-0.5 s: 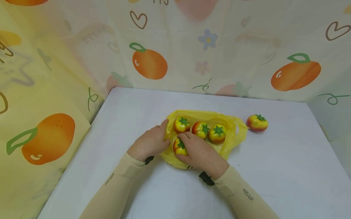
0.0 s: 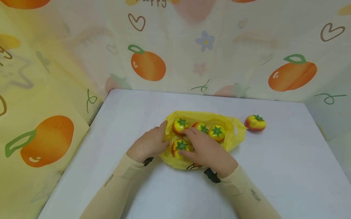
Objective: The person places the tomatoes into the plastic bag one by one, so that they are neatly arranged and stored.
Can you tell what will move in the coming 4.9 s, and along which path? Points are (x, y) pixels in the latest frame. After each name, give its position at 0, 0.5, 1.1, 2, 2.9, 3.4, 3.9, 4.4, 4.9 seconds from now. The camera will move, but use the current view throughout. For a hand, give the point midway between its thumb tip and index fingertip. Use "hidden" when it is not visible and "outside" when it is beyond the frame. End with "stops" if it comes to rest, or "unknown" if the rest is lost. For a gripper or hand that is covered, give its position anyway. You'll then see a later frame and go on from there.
yellow-red tomato with green stem: (255, 123) (255, 123) (255, 123) (255, 122) (255, 121) (256, 117) (252, 114) (243, 115) (235, 117)
right hand: (178, 142) (229, 113) (249, 113) (248, 117) (246, 118) (247, 113) (244, 109) (234, 112) (224, 115)

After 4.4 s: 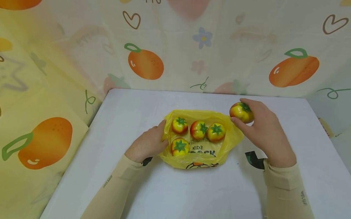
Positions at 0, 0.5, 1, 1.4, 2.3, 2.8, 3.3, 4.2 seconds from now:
yellow-red tomato with green stem: (241, 113) (233, 116) (221, 121) (214, 126) (201, 137) (198, 142) (198, 144) (199, 145)
right hand: (233, 110) (223, 114) (212, 120) (204, 125) (192, 138) (190, 142) (189, 145) (191, 145)

